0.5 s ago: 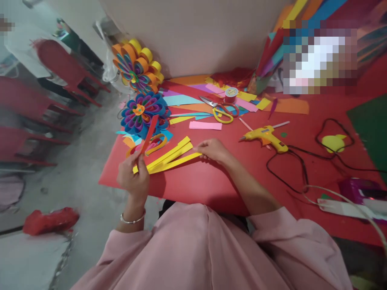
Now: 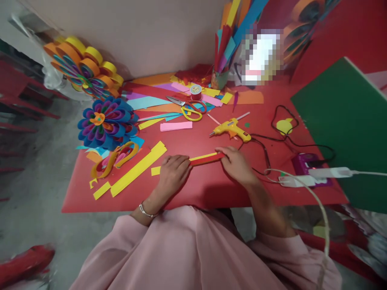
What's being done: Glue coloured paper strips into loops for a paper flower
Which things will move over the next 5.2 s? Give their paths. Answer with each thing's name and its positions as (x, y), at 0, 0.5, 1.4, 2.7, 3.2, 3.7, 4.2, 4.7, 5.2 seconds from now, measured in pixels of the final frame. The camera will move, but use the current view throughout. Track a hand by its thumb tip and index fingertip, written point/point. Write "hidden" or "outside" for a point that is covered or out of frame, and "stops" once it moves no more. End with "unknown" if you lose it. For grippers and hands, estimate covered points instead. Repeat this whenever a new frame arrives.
long yellow paper strip: (195, 159) (157, 170) (165, 169) (158, 165) stops
red paper strip: (203, 160) (200, 161) (192, 163) (190, 160) stops
short pink paper strip: (176, 126) (176, 126) (176, 126) (183, 123) (183, 122) (178, 120) (196, 144) (207, 155) (211, 155)
left hand: (190, 166)/(191, 162) (188, 169)/(187, 160) (165, 159)/(163, 157) (181, 128)/(180, 122) (180, 126)/(178, 126) (176, 117)/(178, 116) (196, 149)/(195, 138) (206, 162)/(207, 152) (212, 162)/(208, 152)
right hand: (224, 157)/(214, 149) (219, 161)/(214, 150) (216, 159)/(214, 154) (212, 158)/(212, 151) (212, 158)/(212, 151) (212, 158)/(212, 151) (213, 158)/(213, 149) (222, 156)/(217, 148) (219, 154)/(217, 148)

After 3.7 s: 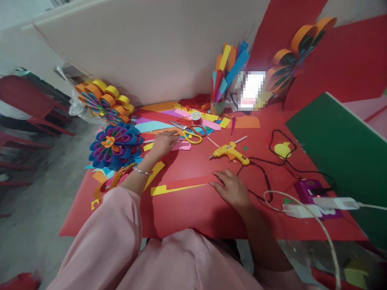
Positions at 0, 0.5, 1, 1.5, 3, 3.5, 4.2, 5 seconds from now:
red paper strip: (189, 182) (189, 182) (189, 182) (189, 182) (178, 186) (179, 184) (175, 185) (175, 185)
short pink paper strip: (180, 143) (196, 167) (207, 179) (211, 179) (199, 182) (200, 180) (211, 179) (210, 180)
left hand: (178, 140)/(180, 139) (196, 172)/(195, 161) (206, 186)/(207, 175) (211, 186)/(208, 175) (176, 190)/(174, 184) (186, 190)/(184, 181) (214, 182)/(210, 177) (215, 184)/(210, 178)
right hand: (212, 181)/(212, 174) (213, 181)/(213, 172) (221, 179)/(217, 171) (219, 178)/(217, 171) (213, 182)/(212, 173) (215, 183)/(213, 171) (223, 178)/(220, 173) (218, 179)/(218, 173)

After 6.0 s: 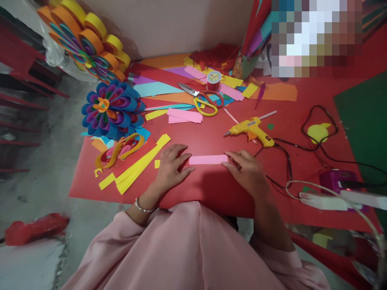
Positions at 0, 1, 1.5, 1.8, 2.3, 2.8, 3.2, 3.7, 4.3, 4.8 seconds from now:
long yellow paper strip: (157, 164) (157, 164) (157, 164) (157, 164) (164, 165) stops
short pink paper strip: (209, 160) (208, 160) (209, 160) (209, 160) (209, 160) (209, 160) (209, 160) (222, 160) stops
left hand: (196, 168)/(192, 156) (193, 165)/(191, 158) (193, 165)/(191, 158) (170, 164)/(169, 154) (152, 163)/(161, 158) (155, 163)/(164, 159) (157, 164)/(164, 160) (221, 160)/(224, 163) (223, 159)/(225, 155) (225, 163)/(227, 153)
right hand: (226, 162)/(226, 152) (225, 162)/(225, 154) (231, 161)/(229, 154) (240, 158)/(237, 152) (239, 160)/(235, 153) (239, 160)/(234, 153) (238, 161)/(234, 153) (238, 160)/(233, 151) (238, 160)/(233, 150) (235, 162)/(231, 146)

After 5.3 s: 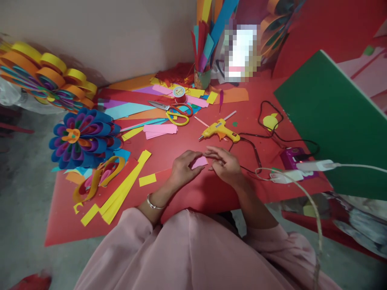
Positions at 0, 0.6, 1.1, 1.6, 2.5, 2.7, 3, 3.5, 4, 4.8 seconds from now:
yellow hot glue gun: (220, 129) (219, 128) (226, 125) (220, 142) (219, 144) (219, 144) (218, 143) (217, 140) (218, 142) (225, 141)
right hand: (213, 162)/(206, 148) (218, 138)/(231, 127) (224, 133)/(233, 127) (226, 147)/(229, 140) (227, 147)/(224, 138) (227, 147)/(224, 138) (226, 146)/(224, 137) (226, 144)/(224, 134) (226, 146)/(224, 136) (233, 145)/(232, 137)

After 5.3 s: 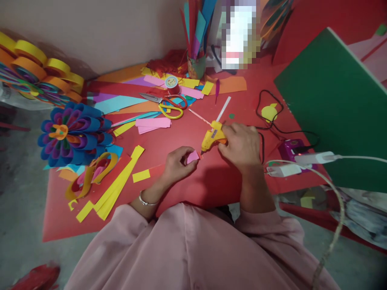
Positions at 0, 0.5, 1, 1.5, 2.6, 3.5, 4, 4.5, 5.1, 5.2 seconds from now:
yellow hot glue gun: (214, 135) (213, 137) (213, 138) (212, 137) (211, 134) (211, 133) (213, 136) (211, 137) (216, 130) (218, 127)
right hand: (222, 139)/(221, 130) (221, 140)/(219, 131) (222, 140)/(219, 131) (221, 139)/(218, 131) (221, 137)/(218, 127) (221, 136)/(217, 126) (222, 138)/(218, 130) (221, 140)/(217, 132) (224, 136)/(223, 123) (224, 135)/(227, 120)

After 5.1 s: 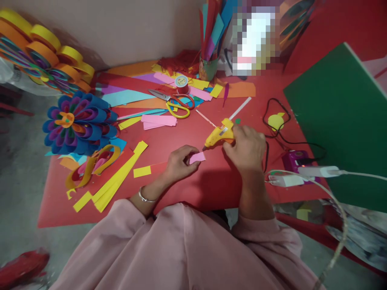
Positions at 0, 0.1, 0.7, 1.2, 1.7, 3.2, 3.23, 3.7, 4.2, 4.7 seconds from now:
yellow hot glue gun: (221, 133) (225, 130) (225, 128) (228, 128) stops
right hand: (229, 139)/(230, 126) (229, 138)/(233, 124) (225, 134)/(231, 130) (220, 147)/(220, 142) (209, 165)/(204, 159) (204, 165)/(202, 158) stops

